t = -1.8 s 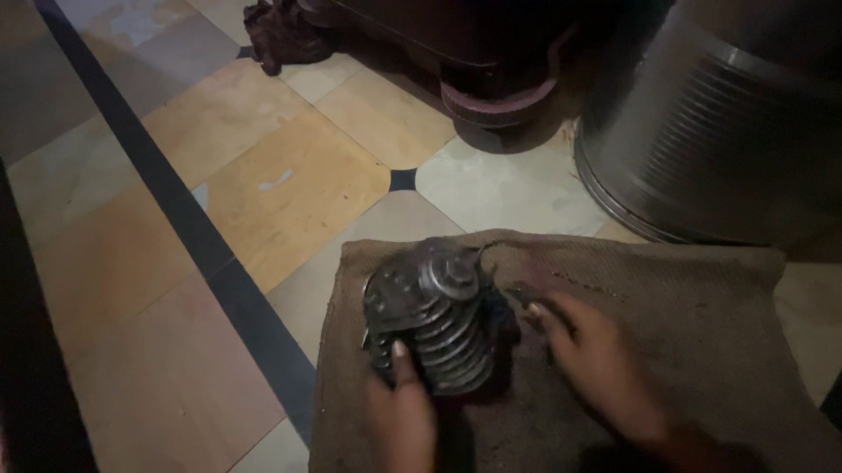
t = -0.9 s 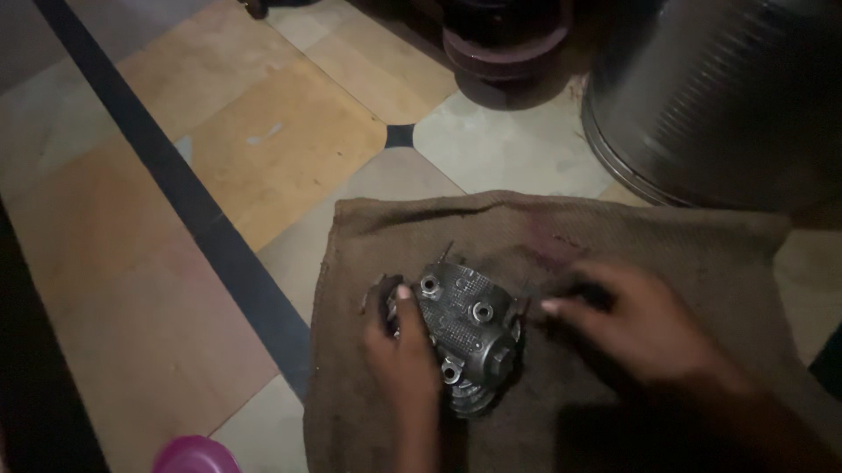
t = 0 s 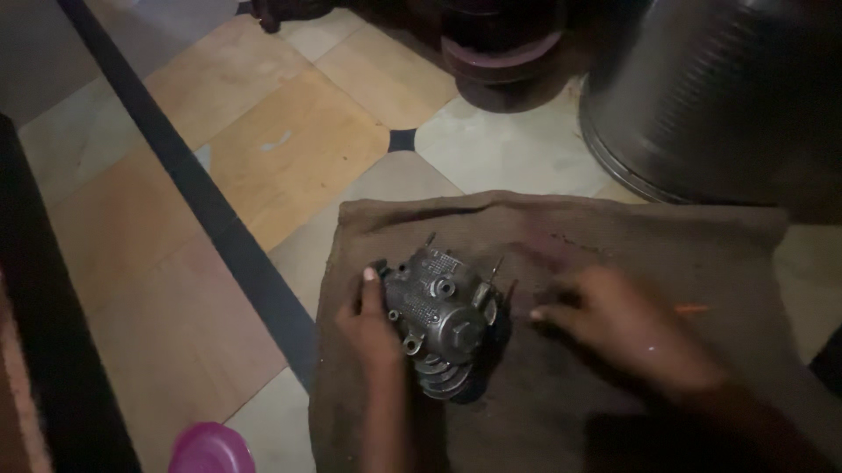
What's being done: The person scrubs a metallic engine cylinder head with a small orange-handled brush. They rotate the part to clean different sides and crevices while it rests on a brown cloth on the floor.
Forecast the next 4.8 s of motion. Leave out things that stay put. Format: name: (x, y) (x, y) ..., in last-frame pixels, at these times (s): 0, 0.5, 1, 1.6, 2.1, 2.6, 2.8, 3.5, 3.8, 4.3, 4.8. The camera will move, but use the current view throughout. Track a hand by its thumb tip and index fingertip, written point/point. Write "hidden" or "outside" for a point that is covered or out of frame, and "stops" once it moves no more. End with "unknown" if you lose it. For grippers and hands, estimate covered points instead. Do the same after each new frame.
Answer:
small orange-handled brush: (618, 313) (599, 320) (600, 313) (603, 317) (606, 314) (605, 312) (607, 315) (606, 312) (609, 309) (605, 310) (608, 302)
left hand: (368, 271)/(376, 266) (386, 275)/(394, 274) (385, 274)/(393, 271) stops
right hand: (533, 321)/(547, 306) (522, 338)/(530, 314) (525, 333)/(534, 311) (524, 335)/(545, 326) (531, 336)/(558, 327) (532, 333)/(548, 321) (532, 333)/(548, 322) (532, 334)/(550, 329) (531, 331)/(546, 330) (530, 330)/(548, 323) (526, 326)/(550, 317)

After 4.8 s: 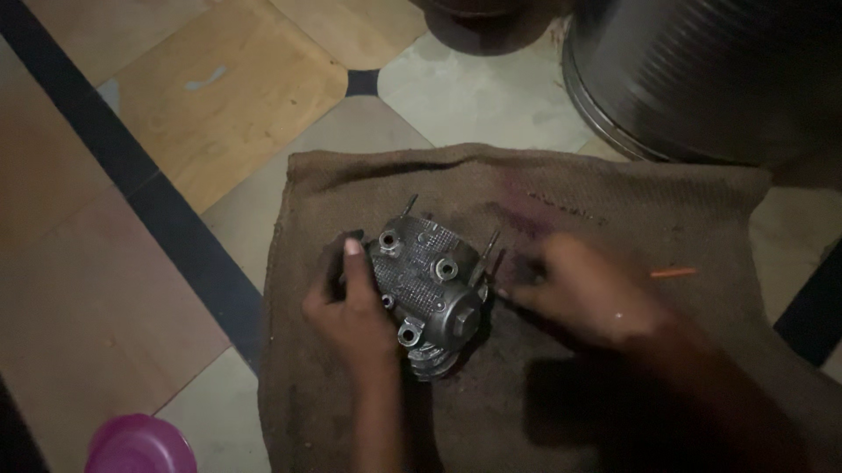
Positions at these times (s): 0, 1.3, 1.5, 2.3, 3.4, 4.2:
right hand: (508, 306)/(532, 297) (508, 309)/(526, 302) (512, 309)/(528, 298) (511, 315)/(535, 312) (516, 311)/(537, 315) (513, 313)/(540, 318)

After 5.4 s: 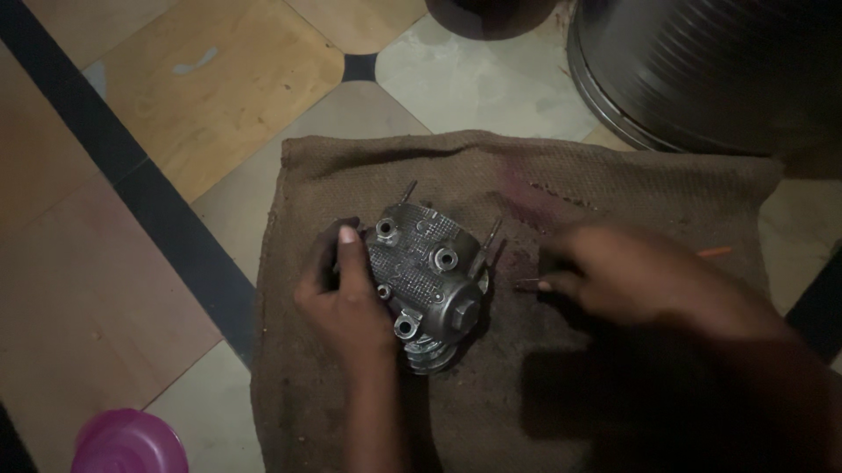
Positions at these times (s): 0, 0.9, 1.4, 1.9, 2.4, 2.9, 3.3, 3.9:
metal engine cylinder head: (422, 282) (415, 285) (409, 321) (406, 306) stops
small orange-handled brush: (621, 267) (633, 358) (598, 329) (578, 323) (577, 343) (578, 337) stops
left hand: (347, 230)/(351, 223) (345, 264)/(341, 286) (348, 256)/(337, 233) (351, 244)/(343, 233) (352, 242)/(339, 230) (357, 246)/(346, 234) stops
right hand: (552, 290)/(552, 285) (552, 338)/(566, 327) (516, 335)/(513, 319) (486, 345)/(493, 335) (485, 351)/(495, 340) (492, 356)/(499, 339) (497, 349)/(509, 341) (499, 348)/(501, 333)

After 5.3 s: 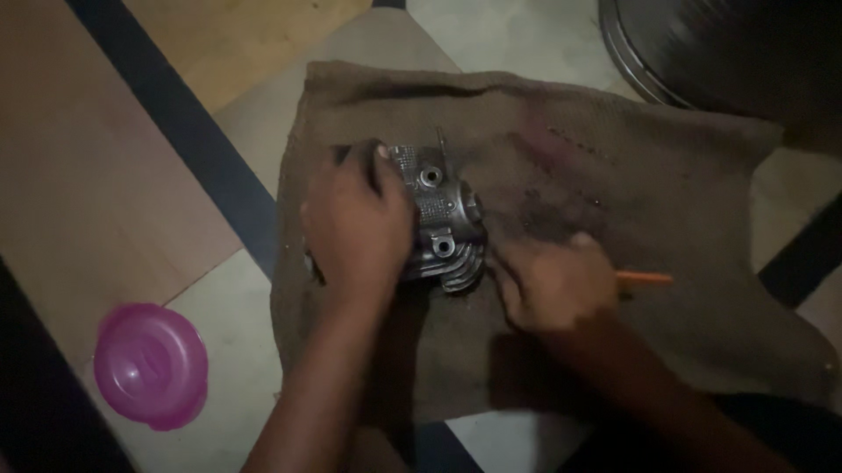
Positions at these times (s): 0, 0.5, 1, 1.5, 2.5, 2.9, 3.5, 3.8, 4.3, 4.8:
metal engine cylinder head: (426, 217) (428, 219) (430, 222) (429, 224) (432, 226) (432, 227) (433, 232) (431, 227) stops
small orange-handled brush: (579, 269) (576, 256) (573, 275) (568, 300) (565, 289) (594, 276) (580, 276) (578, 270) (581, 268) (580, 255)
right hand: (502, 283)/(505, 271) (496, 269)/(501, 256) (498, 275)/(501, 271) (507, 305)/(505, 283) (504, 285)/(513, 255) (537, 273)/(541, 238) (516, 278)/(507, 259) (516, 276)/(516, 263) (515, 272)/(514, 266) (519, 270)/(515, 254)

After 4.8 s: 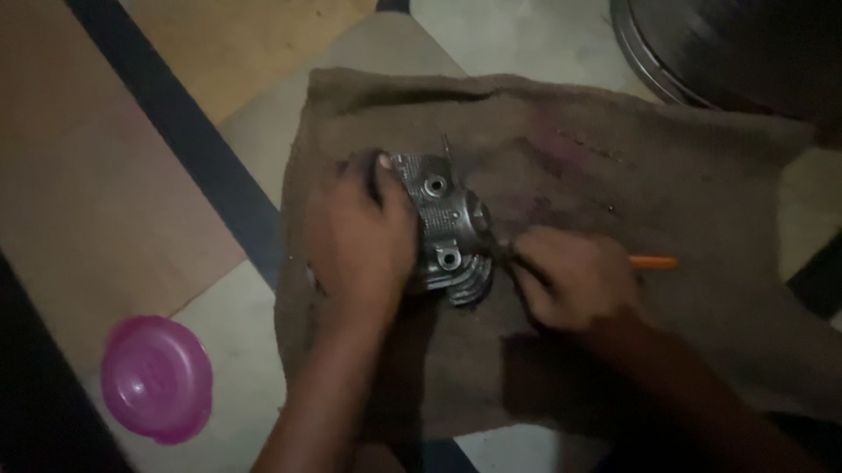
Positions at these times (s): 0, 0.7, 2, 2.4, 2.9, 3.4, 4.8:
small orange-handled brush: (587, 258) (592, 255) (584, 254) (584, 253) (582, 279) (585, 283) (593, 263)
left hand: (387, 160)/(378, 149) (390, 164)/(383, 151) (387, 166)/(379, 156) (386, 164)/(380, 159) (384, 169)/(377, 160) (386, 171)/(379, 161) (480, 273)/(432, 152)
right hand: (523, 273)/(519, 257) (529, 275)/(527, 258) (525, 272)/(527, 265) (524, 267)/(524, 258) (518, 284)/(519, 272) (511, 283)/(510, 266) (562, 262)/(573, 227)

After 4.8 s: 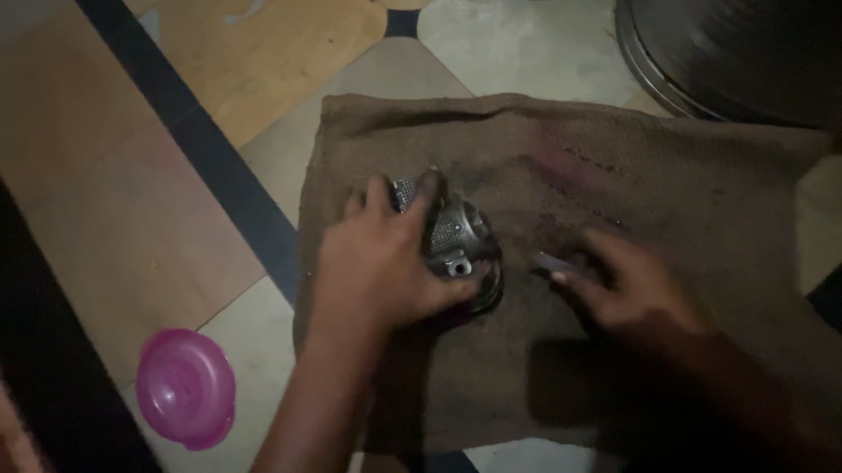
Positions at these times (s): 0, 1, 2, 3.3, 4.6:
metal engine cylinder head: (442, 244) (442, 257) (441, 260) (443, 260) (445, 267)
small orange-handled brush: (592, 277) (596, 294) (600, 316) (611, 280) (594, 262)
left hand: (476, 289)/(428, 173) (438, 206)/(407, 168) (436, 203)/(409, 165) (434, 206)/(409, 170) (436, 208)/(409, 173)
right hand: (560, 276)/(572, 242) (516, 303)/(522, 291) (520, 312)/(519, 292) (539, 262)/(553, 245) (531, 276)/(523, 265)

